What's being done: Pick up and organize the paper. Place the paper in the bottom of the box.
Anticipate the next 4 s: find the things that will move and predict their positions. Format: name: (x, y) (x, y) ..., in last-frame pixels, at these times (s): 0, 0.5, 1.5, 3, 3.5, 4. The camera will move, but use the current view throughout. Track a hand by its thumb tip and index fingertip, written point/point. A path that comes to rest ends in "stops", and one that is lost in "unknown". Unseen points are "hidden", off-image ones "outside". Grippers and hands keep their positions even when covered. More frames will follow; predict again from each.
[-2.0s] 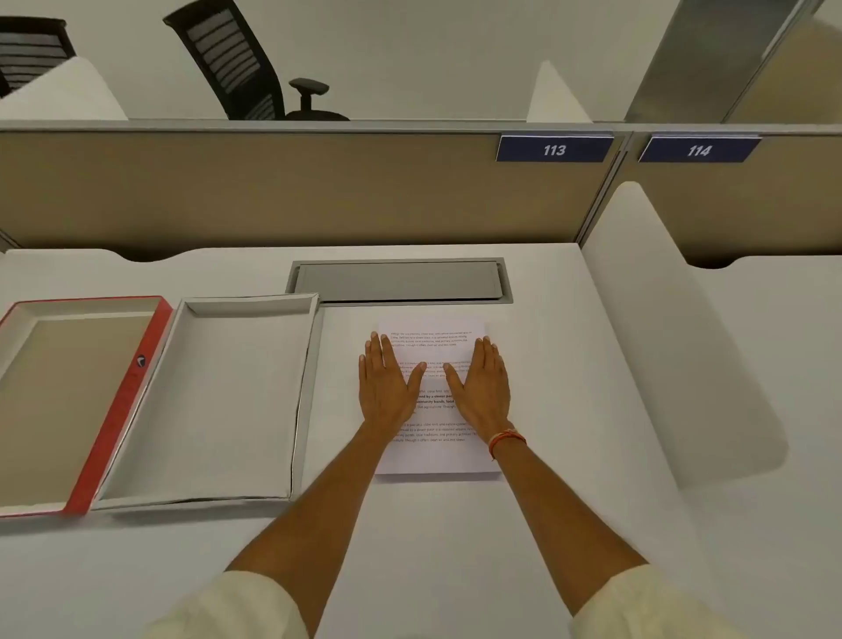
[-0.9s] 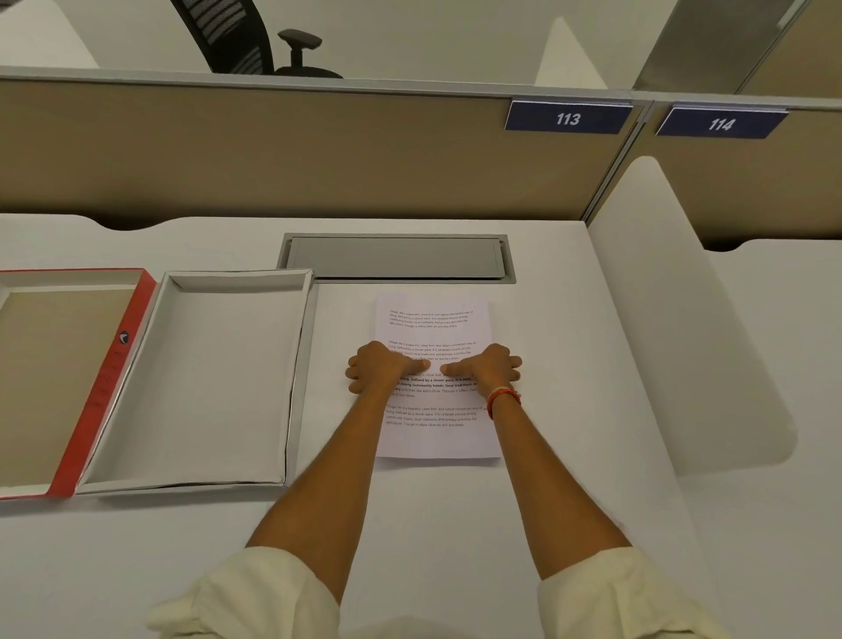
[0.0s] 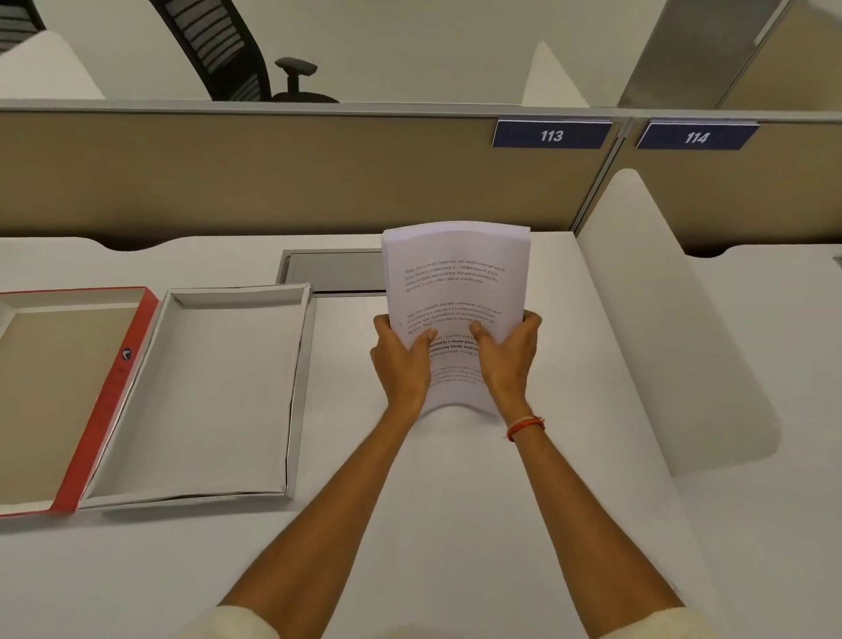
stack of printed white paper: (455, 325) (457, 336) (451, 319) (313, 359) (216, 374) (190, 379)
left hand: (434, 326)/(403, 319) (428, 342)/(401, 327) (427, 323)/(394, 304) (294, 342)/(272, 332) (198, 360)/(180, 349) (177, 367)/(161, 354)
right hand: (469, 323)/(508, 314) (480, 339)/(518, 326) (467, 322)/(510, 313) (337, 343)/(378, 332) (241, 356)/(284, 343) (215, 364)/(260, 351)

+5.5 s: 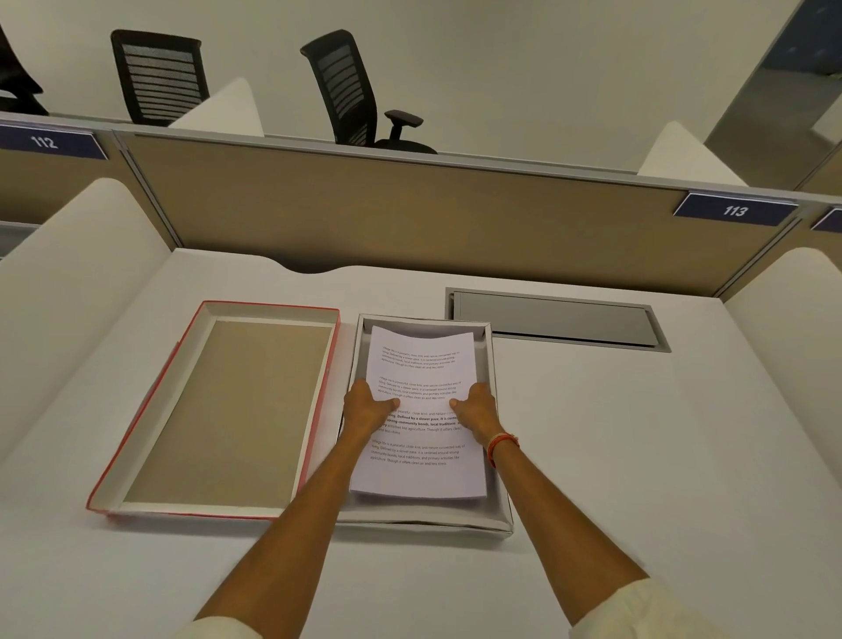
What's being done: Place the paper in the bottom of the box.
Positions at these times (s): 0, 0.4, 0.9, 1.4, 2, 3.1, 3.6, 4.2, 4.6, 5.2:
left hand: (400, 401)/(381, 389) (400, 404)/(380, 389) (402, 405)/(377, 390) (398, 411)/(373, 397) (400, 405)/(372, 377) (430, 459)/(418, 454) (428, 463)/(413, 453) (426, 461)/(407, 452) (428, 467)/(417, 452) (367, 427)/(373, 428)
right hand: (450, 403)/(463, 397) (456, 413)/(460, 408) (458, 426)/(470, 405) (455, 426)/(470, 407) (457, 424)/(472, 406) (430, 341)/(425, 345) (430, 331)/(422, 342) (426, 333)/(419, 344) (428, 332)/(424, 344) (407, 333)/(396, 331)

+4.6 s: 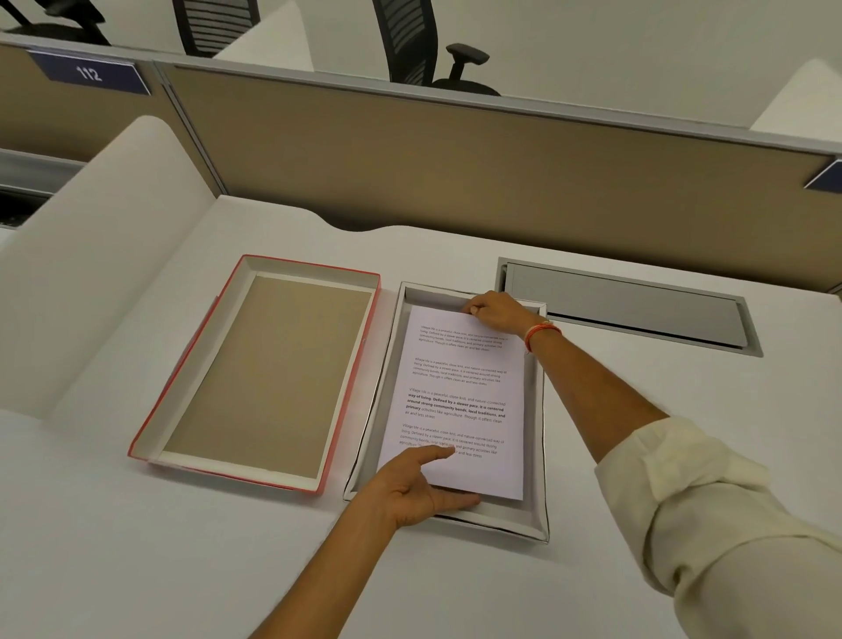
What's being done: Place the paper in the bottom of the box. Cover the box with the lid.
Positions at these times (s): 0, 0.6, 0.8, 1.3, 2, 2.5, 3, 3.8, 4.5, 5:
red-edged box lid: (268, 373) (268, 373) (268, 373) (271, 379) (254, 369) (255, 358) (279, 362) (384, 348) (460, 398) (459, 397)
left hand: (464, 464)/(452, 442) (400, 416)/(408, 414) (333, 380)/(334, 361) (189, 396)/(178, 365) (114, 403)/(117, 383) (118, 380)/(124, 355) (218, 386)/(189, 350) (308, 376)/(342, 385) (381, 382)/(369, 351) (384, 382)/(371, 351)
right hand: (476, 309)/(470, 321) (453, 312)/(441, 308) (408, 343)/(402, 323) (332, 413)/(352, 371) (321, 426)/(328, 402) (189, 326)/(215, 322) (218, 319)/(232, 306) (465, 343)/(449, 312) (549, 410)/(544, 422) (543, 409)/(538, 421)

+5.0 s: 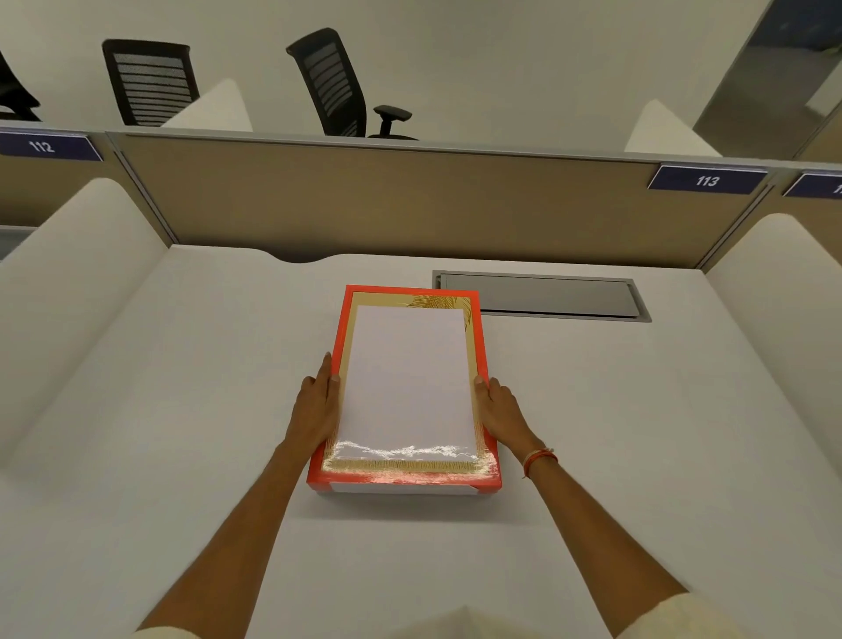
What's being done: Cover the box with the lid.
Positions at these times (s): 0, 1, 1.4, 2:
left hand: (338, 376)/(325, 354) (379, 379)/(360, 348) (381, 383)/(360, 356) (379, 385)/(358, 357)
right hand: (476, 379)/(476, 394) (441, 379)/(462, 351) stops

